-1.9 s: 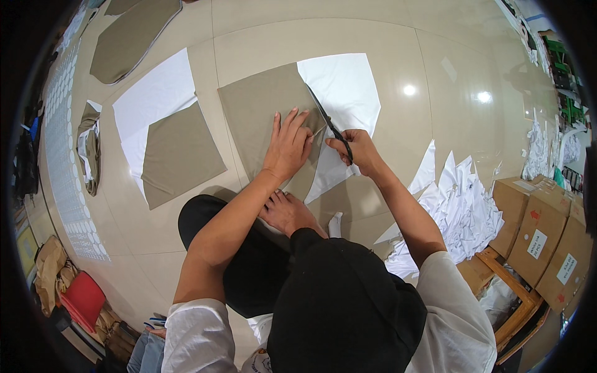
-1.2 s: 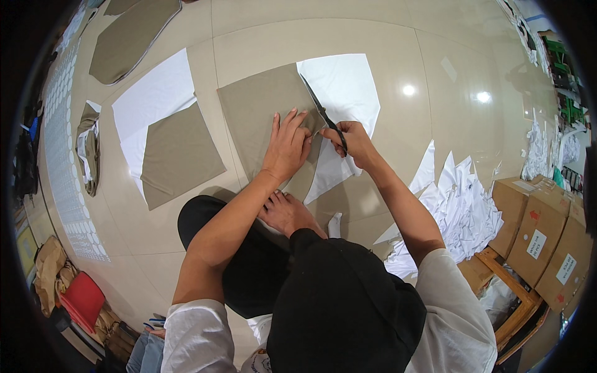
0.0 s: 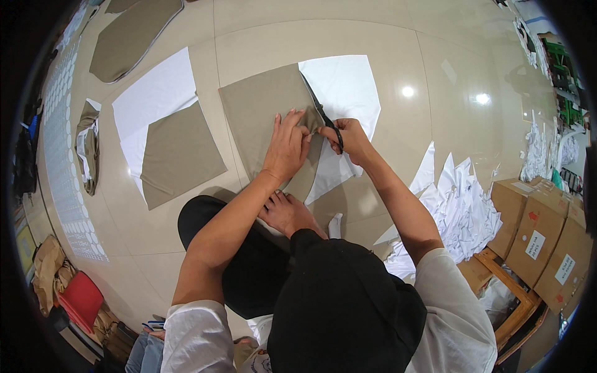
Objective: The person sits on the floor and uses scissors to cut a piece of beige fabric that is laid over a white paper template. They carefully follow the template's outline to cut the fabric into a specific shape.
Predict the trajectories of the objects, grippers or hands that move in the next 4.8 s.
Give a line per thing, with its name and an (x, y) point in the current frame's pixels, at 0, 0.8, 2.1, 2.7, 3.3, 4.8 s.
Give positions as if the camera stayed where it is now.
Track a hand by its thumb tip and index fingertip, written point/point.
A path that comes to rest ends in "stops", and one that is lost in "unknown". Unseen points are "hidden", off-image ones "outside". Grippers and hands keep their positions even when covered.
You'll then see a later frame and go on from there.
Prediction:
black scissors: (324, 114) (316, 110) (307, 110) (305, 106) (405, 146) (436, 177)
beige fabric piece: (267, 110) (265, 110) (264, 109) (263, 110) (283, 122) (63, 172)
white sheet offcut: (345, 96) (345, 96) (345, 96) (345, 96) (402, 159) hidden
left hand: (307, 137)/(305, 131) (300, 132)/(296, 127) (297, 129)/(293, 125) (296, 129)/(293, 125) (315, 149)/(314, 142) (105, 166)/(104, 155)
right hand: (319, 129)/(327, 136) (310, 122)/(320, 132) (299, 123)/(303, 132) (296, 116)/(301, 126) (396, 152)/(398, 164) (267, 193)/(267, 183)

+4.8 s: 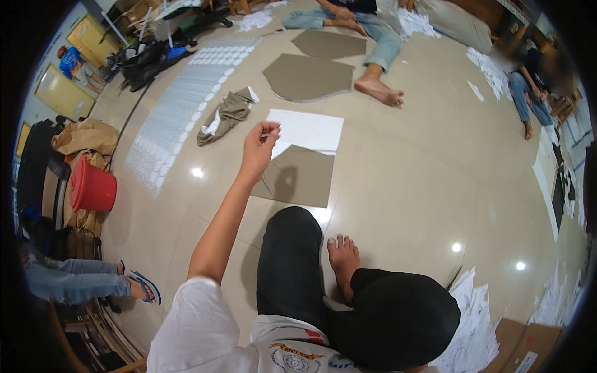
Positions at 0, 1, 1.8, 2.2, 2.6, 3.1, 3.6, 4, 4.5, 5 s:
black scissors: (454, 280) (441, 287) (436, 279) (438, 294) (435, 293) (436, 298) (432, 305) (416, 235) (399, 171) (438, 222)
beige fabric piece: (233, 108) (233, 108) (218, 105) (314, 93) (412, 48) (402, 88) (402, 88) (402, 88) (402, 88) hidden
beige fabric piece with white backing sheet: (300, 159) (300, 159) (300, 159) (300, 159) (300, 159) (295, 157) (288, 160) (340, 189) (345, 191) (383, 200)
left hand: (268, 134)/(270, 129) (313, 272)/(374, 218) (224, 118)/(221, 114) (310, 89)/(309, 93) (406, 79)/(400, 72) (341, 183)/(328, 160) (339, 188)/(323, 169) (363, 244)/(368, 225) (335, 207)/(316, 190) (363, 198)/(360, 175)
right hand: (328, 246)/(331, 240) (397, 282)/(399, 286) (335, 253)/(344, 255) (412, 294)/(412, 299) (427, 300)/(427, 306) (429, 305)/(430, 309) (421, 311)/(419, 318) (406, 243)/(409, 252) (399, 189)/(404, 185) (430, 238)/(433, 238)

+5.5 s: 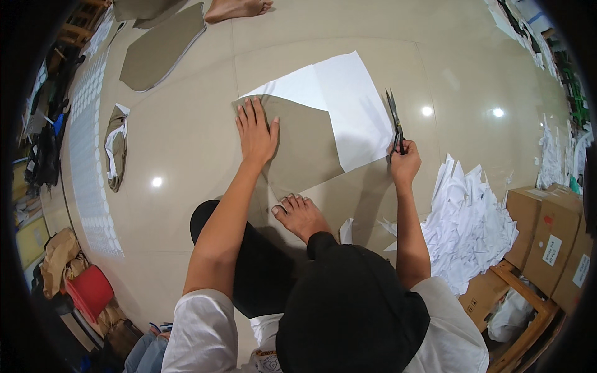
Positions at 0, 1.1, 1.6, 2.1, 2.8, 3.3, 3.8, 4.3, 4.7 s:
black scissors: (396, 125) (394, 125) (397, 126) (400, 164) (371, 176) (371, 177) (375, 205) (369, 201) (364, 199)
left hand: (276, 119)/(257, 98) (246, 110)/(230, 104) (324, 181)/(324, 170) (324, 180)/(325, 173) (323, 179)/(324, 173) (324, 177)/(326, 167) (317, 159)/(311, 132) (286, 136)/(264, 115) (287, 135)/(265, 115)
right hand: (392, 146)/(399, 144) (390, 146)/(397, 144) (390, 143)/(399, 147) (394, 178)/(403, 181) (371, 195)/(382, 195) (371, 195)/(382, 195) (374, 220)/(384, 226) (369, 217)/(382, 221) (365, 217)/(378, 221)

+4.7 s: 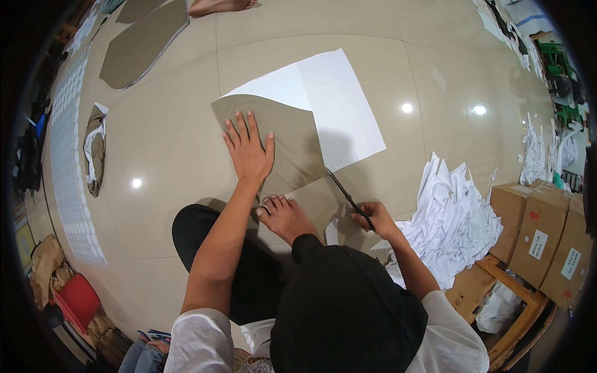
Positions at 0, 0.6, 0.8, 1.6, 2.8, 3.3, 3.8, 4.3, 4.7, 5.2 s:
black scissors: (350, 199) (350, 200) (349, 200) (345, 197) (336, 196) (332, 195) (329, 191) (328, 183) (329, 185) (326, 176)
right hand: (351, 216)/(364, 221) (351, 217)/(363, 222) (350, 217)/(362, 223) (346, 214)/(356, 220) (333, 215)/(342, 220) (327, 214)/(334, 221) (325, 210)/(331, 216) (322, 202)/(328, 209) (322, 202)/(327, 209) (320, 192)/(326, 199)

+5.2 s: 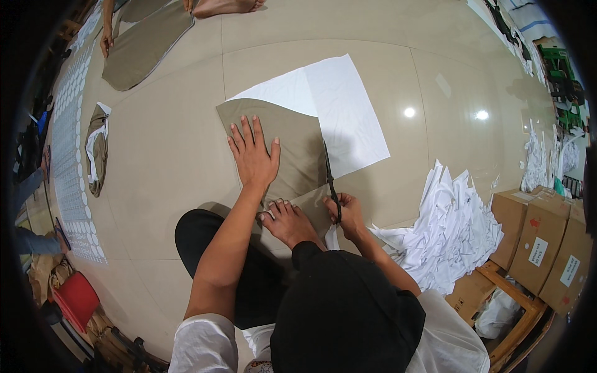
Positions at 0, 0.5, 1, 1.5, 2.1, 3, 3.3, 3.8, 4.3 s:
black scissors: (330, 182) (330, 172) (328, 167) (327, 164) (326, 158) (353, 128) (352, 121) stops
right hand: (324, 198)/(329, 205) (322, 189)/(329, 197) (320, 185)/(328, 193) (319, 180)/(326, 188) (318, 174)/(325, 181) (364, 143)/(381, 140) (367, 136)/(383, 128) (366, 136)/(381, 128) (365, 138)/(380, 132)

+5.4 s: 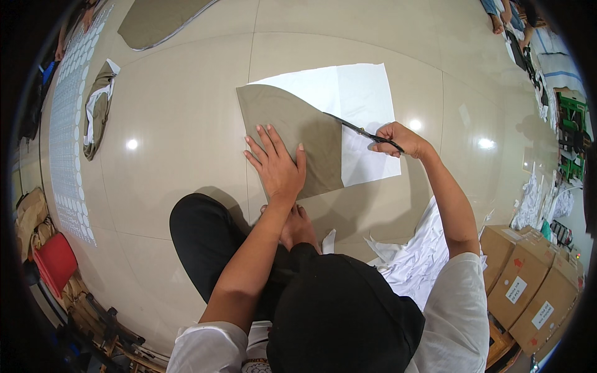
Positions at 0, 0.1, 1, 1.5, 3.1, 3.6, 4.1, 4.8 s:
black scissors: (362, 131) (362, 132) (356, 131) (354, 131) (339, 124) (336, 120) (330, 114) (328, 113)
right hand: (372, 150)/(390, 148) (371, 150)/(389, 148) (363, 149)/(380, 151) (360, 150)/(376, 151) (346, 143)/(363, 145) (343, 141)/(360, 142) (338, 133)/(358, 133) (337, 133)/(356, 132)

